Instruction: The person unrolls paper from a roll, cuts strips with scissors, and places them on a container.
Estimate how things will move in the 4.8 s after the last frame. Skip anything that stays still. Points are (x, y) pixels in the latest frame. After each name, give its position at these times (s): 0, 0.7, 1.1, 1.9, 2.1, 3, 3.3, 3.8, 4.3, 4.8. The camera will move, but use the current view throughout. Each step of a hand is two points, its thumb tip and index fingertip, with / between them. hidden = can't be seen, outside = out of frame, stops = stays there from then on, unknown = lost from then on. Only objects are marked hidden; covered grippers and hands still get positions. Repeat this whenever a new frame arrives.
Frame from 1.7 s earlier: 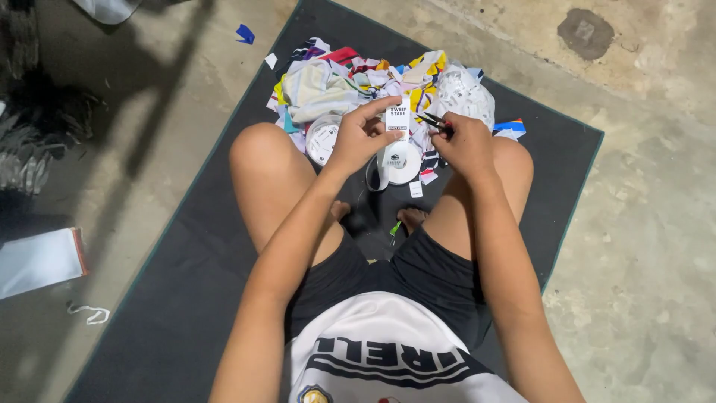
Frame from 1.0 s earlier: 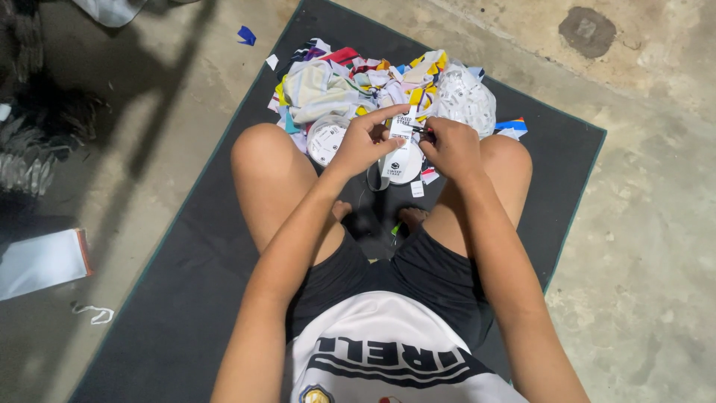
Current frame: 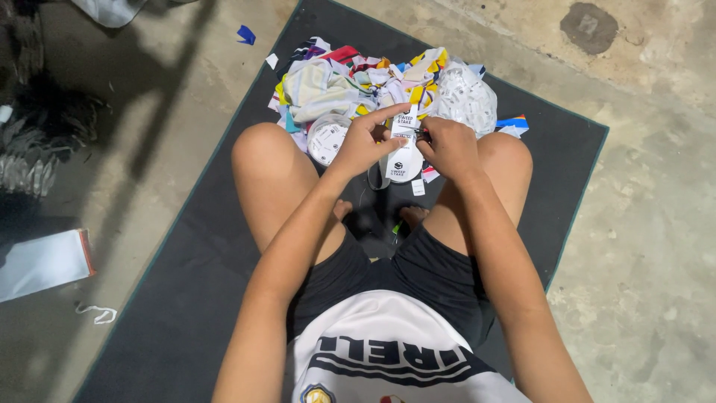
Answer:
red-handled thread snips: (422, 131) (422, 132) (423, 132) (423, 133) (423, 133) (422, 135) (432, 119) (441, 114) (451, 110) (431, 127)
cut white printed label: hidden hidden hidden hidden hidden hidden hidden hidden (423, 122) (440, 108)
left hand: (404, 140)/(408, 103) (405, 140)/(410, 102) (404, 141)/(410, 105) (404, 142)/(410, 106) (404, 143)/(410, 108) (405, 144)/(411, 109) (403, 138)/(407, 101) (408, 148)/(420, 115) (399, 130)/(388, 92) (400, 126)/(387, 88)
right hand: (422, 140)/(426, 136) (422, 139)/(426, 135) (422, 139)/(425, 135) (421, 140)/(427, 137) (420, 139)/(426, 137) (415, 139)/(423, 137) (425, 130)/(434, 132) (416, 126)/(426, 133) (426, 123)/(434, 110) (411, 141)/(416, 137)

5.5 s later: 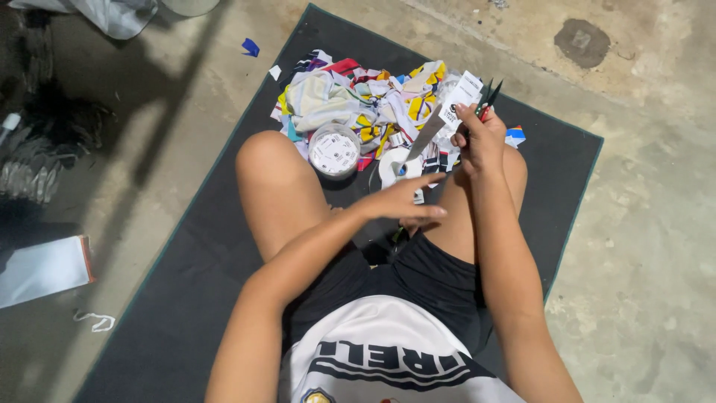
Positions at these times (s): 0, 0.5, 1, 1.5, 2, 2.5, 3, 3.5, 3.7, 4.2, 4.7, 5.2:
red-handled thread snips: (486, 102) (485, 102) (483, 102) (482, 102) (447, 116) (446, 116) (450, 113) (455, 113) (460, 112) (457, 114) (458, 114) (449, 119)
cut white printed label: (461, 98) (459, 100) (457, 100) (456, 100) (422, 118) (418, 122) (403, 121) (372, 113) (342, 115) (331, 139) (333, 148) (328, 151)
left hand: (441, 212)/(443, 174) (452, 227)/(449, 191) (448, 229)/(443, 204) (448, 209)/(431, 198) (415, 135)/(413, 139) (412, 136)/(410, 136) (399, 127)/(398, 128) (370, 117)/(367, 113) (342, 126)/(337, 119) (327, 144)/(324, 136) (344, 163)/(331, 164) (408, 133)/(406, 120)
right hand: (458, 106)/(467, 115) (457, 105)/(466, 116) (455, 106)/(464, 115) (454, 104)/(463, 113) (424, 127)/(436, 133) (424, 126)/(433, 129) (427, 124)/(435, 125) (432, 124)/(438, 125) (437, 123)/(442, 124) (434, 125)/(440, 126) (440, 127)/(446, 129) (428, 132)/(434, 128)

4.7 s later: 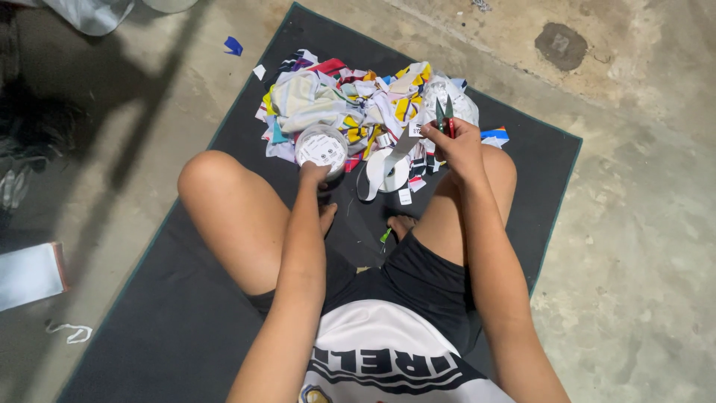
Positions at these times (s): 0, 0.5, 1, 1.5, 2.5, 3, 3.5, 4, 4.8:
red-handled thread snips: (445, 118) (436, 122) (427, 137) (406, 152) (425, 122) (420, 127) (424, 134) (422, 135) (430, 135)
left hand: (331, 165)/(318, 165) (397, 136)/(394, 123) (391, 138)/(397, 123) (359, 122)/(368, 100) (364, 108)/(353, 82) (374, 122)/(361, 87) (377, 127)/(366, 89) (377, 129)/(367, 90) (387, 135)/(376, 94)
right hand: (428, 130)/(433, 132) (416, 134)/(422, 131) (405, 153)/(411, 149) (389, 170)/(400, 168) (430, 132)/(420, 128) (425, 141)/(418, 122) (425, 139)/(421, 132) (426, 134)/(420, 128) (435, 137)/(426, 121)

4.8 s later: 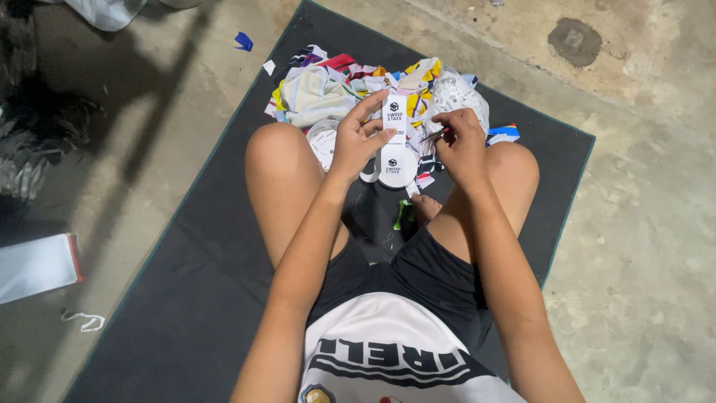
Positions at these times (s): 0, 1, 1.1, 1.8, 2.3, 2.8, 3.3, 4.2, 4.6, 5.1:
left hand: (395, 133)/(385, 91) (409, 148)/(404, 104) stops
right hand: (444, 135)/(435, 119) (427, 135)/(434, 128) (426, 136)/(434, 129) (424, 134)/(434, 133) stops

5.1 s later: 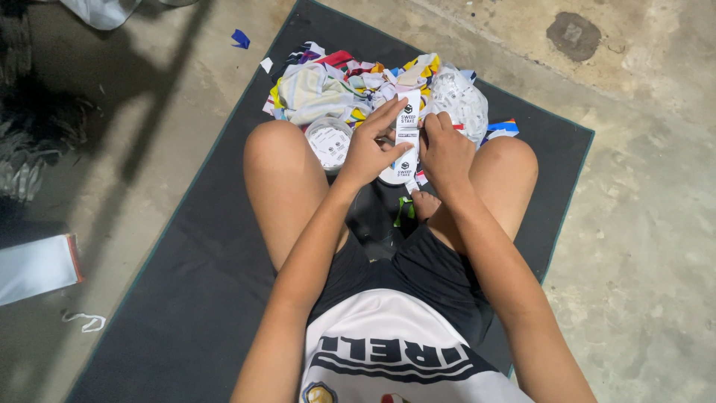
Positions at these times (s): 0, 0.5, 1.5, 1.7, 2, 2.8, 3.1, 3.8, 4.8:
red-handled thread snips: (423, 130) (423, 129) (424, 131) (423, 131) (423, 131) (424, 130) (425, 131) (452, 118) (465, 124)
cut white printed label: hidden hidden hidden hidden hidden (411, 110) (411, 111) (409, 109) (417, 134)
left hand: (408, 146)/(405, 102) (408, 146)/(405, 102) (410, 147)/(408, 102) (410, 147)/(407, 102) (410, 147)/(407, 103) (410, 148)/(407, 104) (410, 148)/(408, 103) (408, 147)/(404, 103) (414, 148)/(415, 128)
right hand: (420, 127)/(429, 130) (421, 127)/(429, 131) (418, 132)/(427, 130) (418, 132)/(426, 130) (417, 132)/(426, 131) (418, 134)/(426, 131) (419, 135)/(426, 132) (435, 118)/(437, 126) (430, 120)/(431, 120)

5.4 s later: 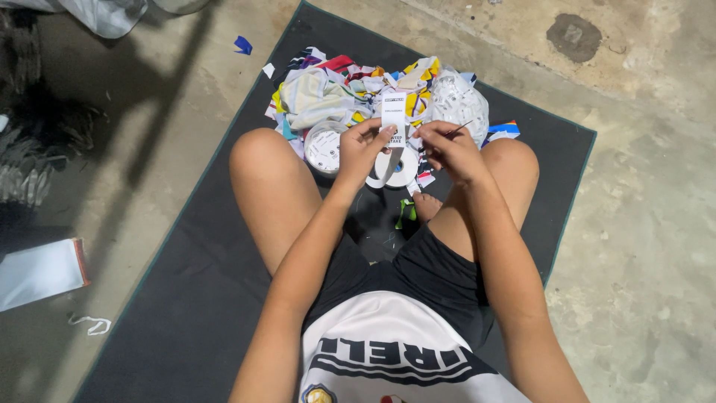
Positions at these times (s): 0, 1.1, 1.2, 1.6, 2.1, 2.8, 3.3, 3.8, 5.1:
red-handled thread snips: (456, 130) (465, 126) (465, 127) (466, 126) (467, 126) (467, 126) (468, 127) (456, 132) (428, 152)
cut white printed label: (393, 119) (390, 121) (388, 119) (376, 115) (358, 124) (331, 149) stops
left hand: (392, 129)/(390, 120) (389, 132)/(389, 125) (386, 127)/(386, 121) (373, 122)/(376, 115) (357, 119)/(356, 116) (336, 162)/(330, 157) (336, 164)/(323, 166) (392, 132)/(397, 133) (386, 131)/(375, 97)
right hand: (422, 129)/(420, 134) (433, 120)/(434, 125) (433, 120)/(435, 124) (433, 119)/(436, 125) (433, 119)/(438, 125) (433, 119)/(436, 125) (433, 121)/(437, 128) (419, 132)/(422, 136) (402, 157)/(404, 159)

